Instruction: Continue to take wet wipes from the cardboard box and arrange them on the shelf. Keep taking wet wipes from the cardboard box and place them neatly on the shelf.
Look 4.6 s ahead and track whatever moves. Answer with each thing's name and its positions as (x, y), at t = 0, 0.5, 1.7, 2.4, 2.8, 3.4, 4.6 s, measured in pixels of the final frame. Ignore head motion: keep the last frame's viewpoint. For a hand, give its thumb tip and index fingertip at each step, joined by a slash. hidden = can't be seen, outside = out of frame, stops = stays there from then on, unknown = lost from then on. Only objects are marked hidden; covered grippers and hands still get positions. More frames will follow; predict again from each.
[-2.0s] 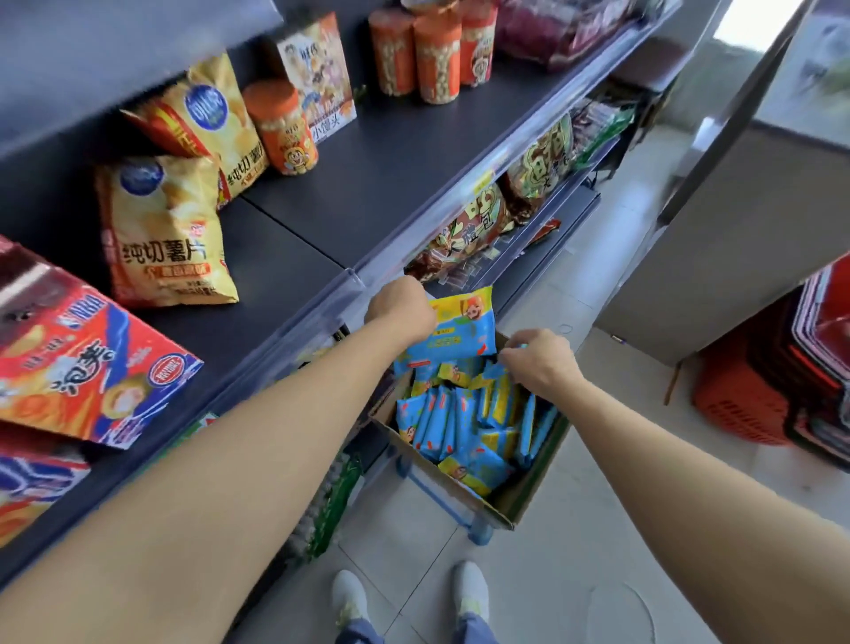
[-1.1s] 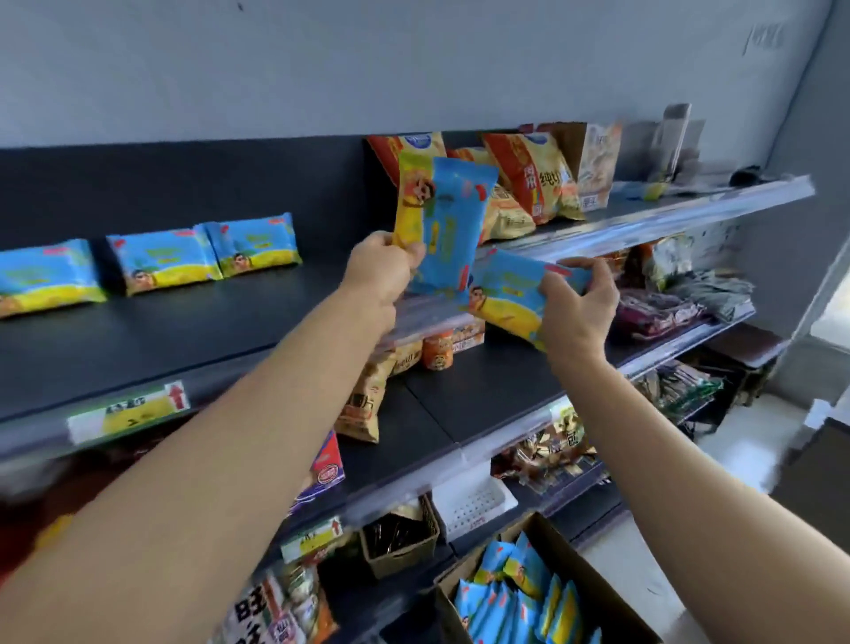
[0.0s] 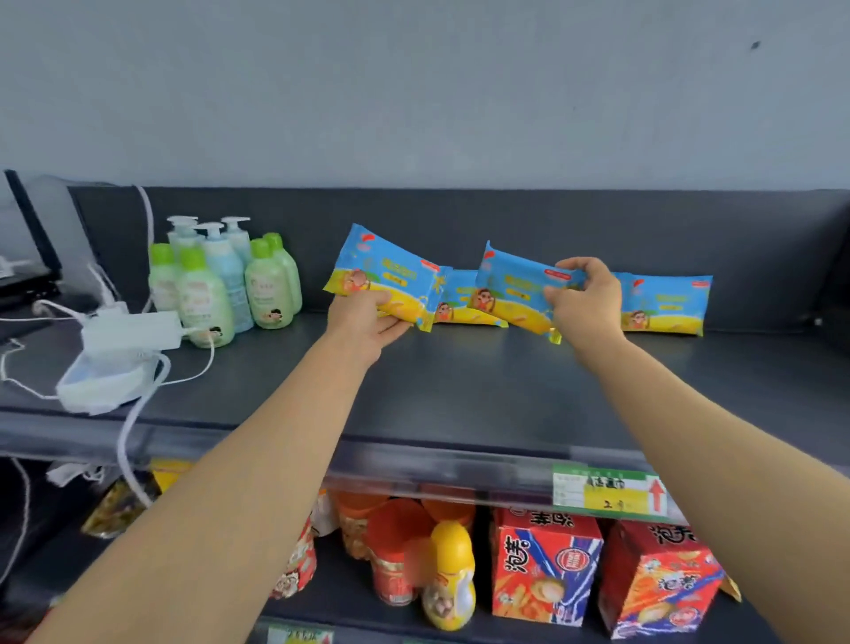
blue and yellow wet wipes pack: (385, 276) (372, 297) stops
blue and yellow wet wipes pack: (521, 292) (475, 304) (464, 300) (453, 299) stops
left hand: (395, 298)/(377, 278) (366, 315)/(355, 301) (361, 317)/(321, 295) (797, 386)/(791, 387) outside outside outside
right hand: (549, 288)/(555, 266) (502, 296)/(502, 277) (490, 311)/(512, 289) (820, 388)/(800, 367) outside outside outside

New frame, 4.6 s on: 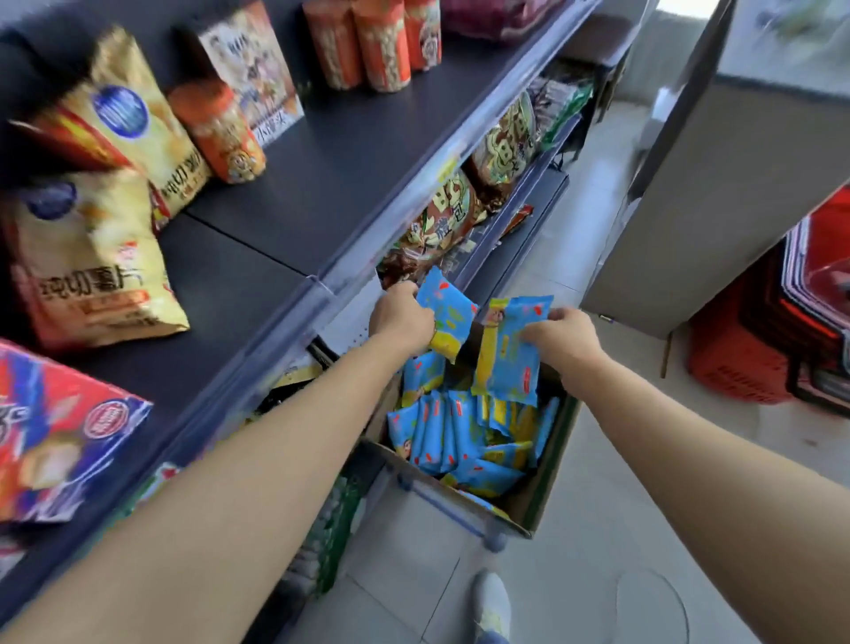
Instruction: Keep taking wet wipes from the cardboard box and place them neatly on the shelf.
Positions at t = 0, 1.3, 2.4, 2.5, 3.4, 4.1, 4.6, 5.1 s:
blue and yellow wet wipes pack: (445, 312) hidden outside outside outside outside stops
blue and yellow wet wipes pack: (511, 348) hidden outside outside outside hidden hidden hidden

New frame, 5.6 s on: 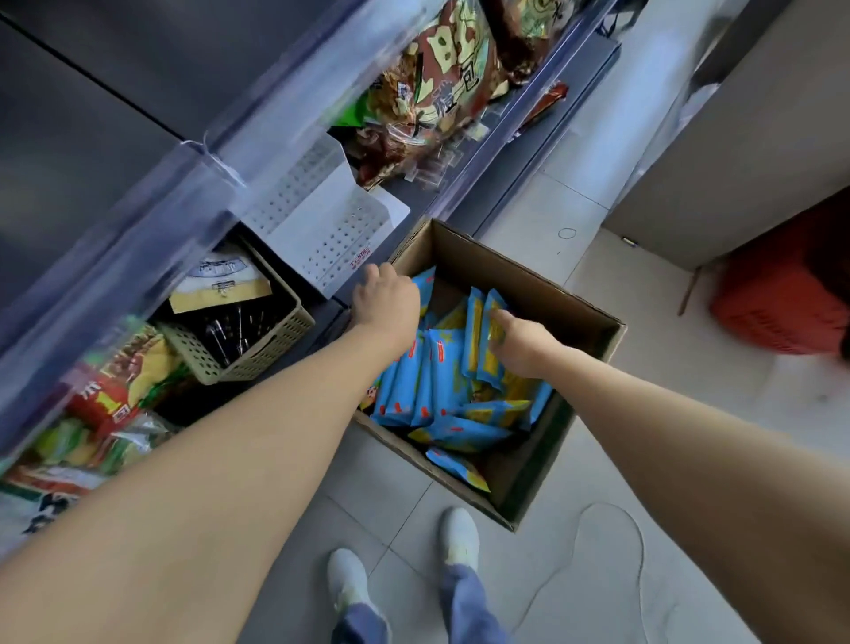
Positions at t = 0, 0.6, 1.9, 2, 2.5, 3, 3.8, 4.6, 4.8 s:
blue and yellow wet wipes pack: (421, 292) (435, 274) hidden hidden hidden hidden hidden hidden hidden
left hand: (389, 300)/(392, 280) (397, 276)/(401, 272) unknown
right hand: (493, 335)/(491, 304) (528, 338)/(517, 294) unknown

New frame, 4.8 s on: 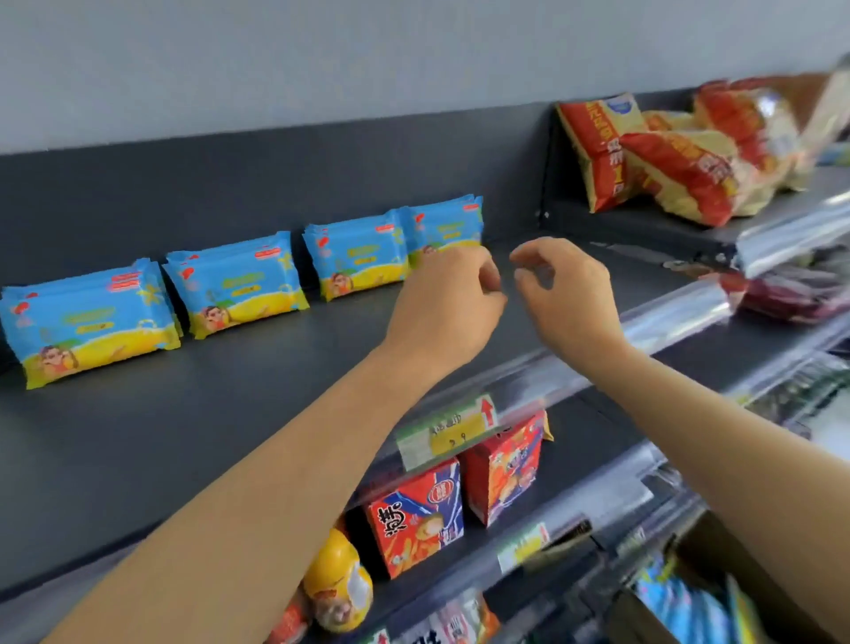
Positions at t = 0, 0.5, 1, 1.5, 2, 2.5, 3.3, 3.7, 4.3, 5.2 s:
blue and yellow wet wipes pack: hidden hidden hidden hidden hidden (726, 604) (783, 542) (808, 494) outside (121, 337)
blue and yellow wet wipes pack: hidden hidden hidden hidden outside outside (822, 603) outside outside (339, 280)
left hand: (500, 287)/(498, 284) outside/(849, 525) (791, 604)/(776, 603) (756, 625)/(759, 623) (730, 622)/(728, 626) outside/(747, 635) (744, 529)/(756, 527) (775, 479)/(777, 472) (761, 303)/(767, 294) (124, 348)/(100, 311)
right hand: (525, 266)/(513, 252) outside outside/(848, 639) outside outside outside outside/(839, 593) outside outside (338, 228)/(280, 222)

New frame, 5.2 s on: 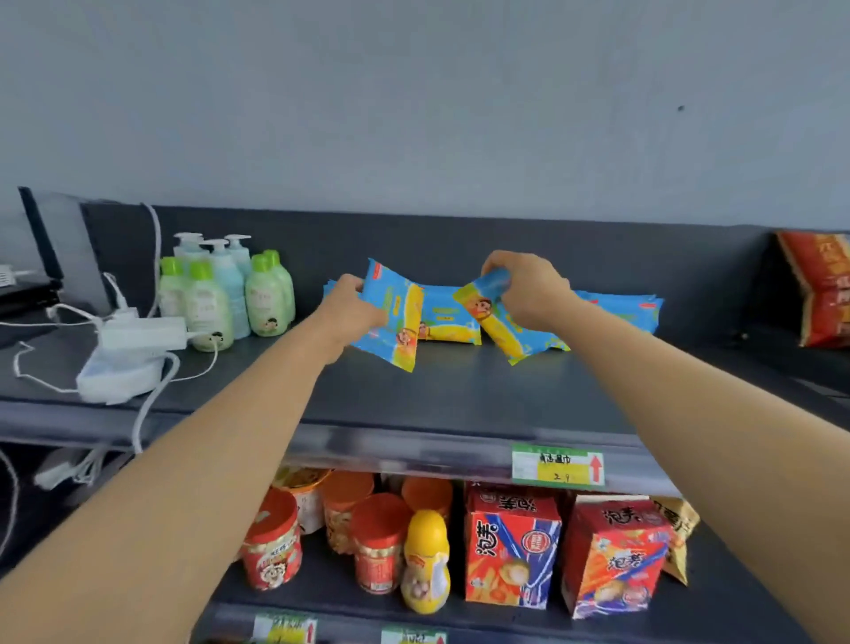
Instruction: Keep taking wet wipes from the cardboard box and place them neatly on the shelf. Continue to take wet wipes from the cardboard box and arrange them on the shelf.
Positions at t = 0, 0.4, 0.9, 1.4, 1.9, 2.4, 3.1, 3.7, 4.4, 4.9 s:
blue and yellow wet wipes pack: (388, 315) (343, 315) (349, 318) (360, 313) (366, 312) (360, 315) stops
blue and yellow wet wipes pack: (509, 319) (450, 320) (440, 322) (444, 321) (444, 318) (437, 319) stops
left hand: (380, 323)/(377, 301) (327, 315)/(337, 293) (337, 308)/(346, 289) (353, 312)/(354, 283) (358, 307)/(343, 274) (520, 329)/(527, 321) outside outside outside outside
right hand: (519, 290)/(485, 278) (437, 295)/(420, 283) (422, 308)/(412, 277) (429, 318)/(454, 287) (442, 306)/(458, 280) (559, 318)/(550, 310) outside outside outside outside

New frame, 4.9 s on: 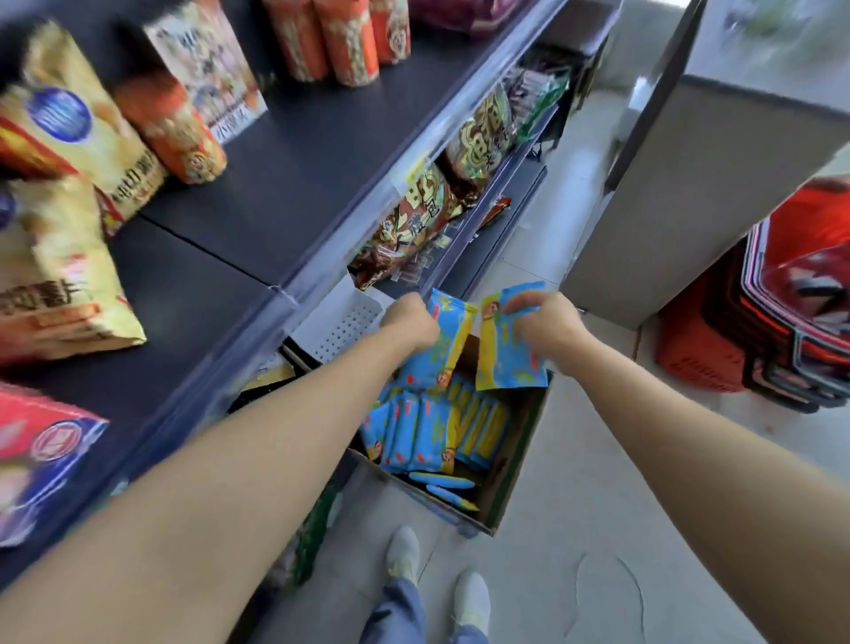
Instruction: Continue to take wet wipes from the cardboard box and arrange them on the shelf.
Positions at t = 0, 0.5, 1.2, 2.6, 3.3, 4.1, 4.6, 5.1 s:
blue and yellow wet wipes pack: (438, 341) (219, 96) hidden hidden outside outside outside hidden
blue and yellow wet wipes pack: (511, 337) (383, 64) hidden outside hidden hidden hidden hidden
left hand: (435, 322)/(419, 311) outside unknown
right hand: (532, 322)/(500, 313) (428, 37)/outside unknown

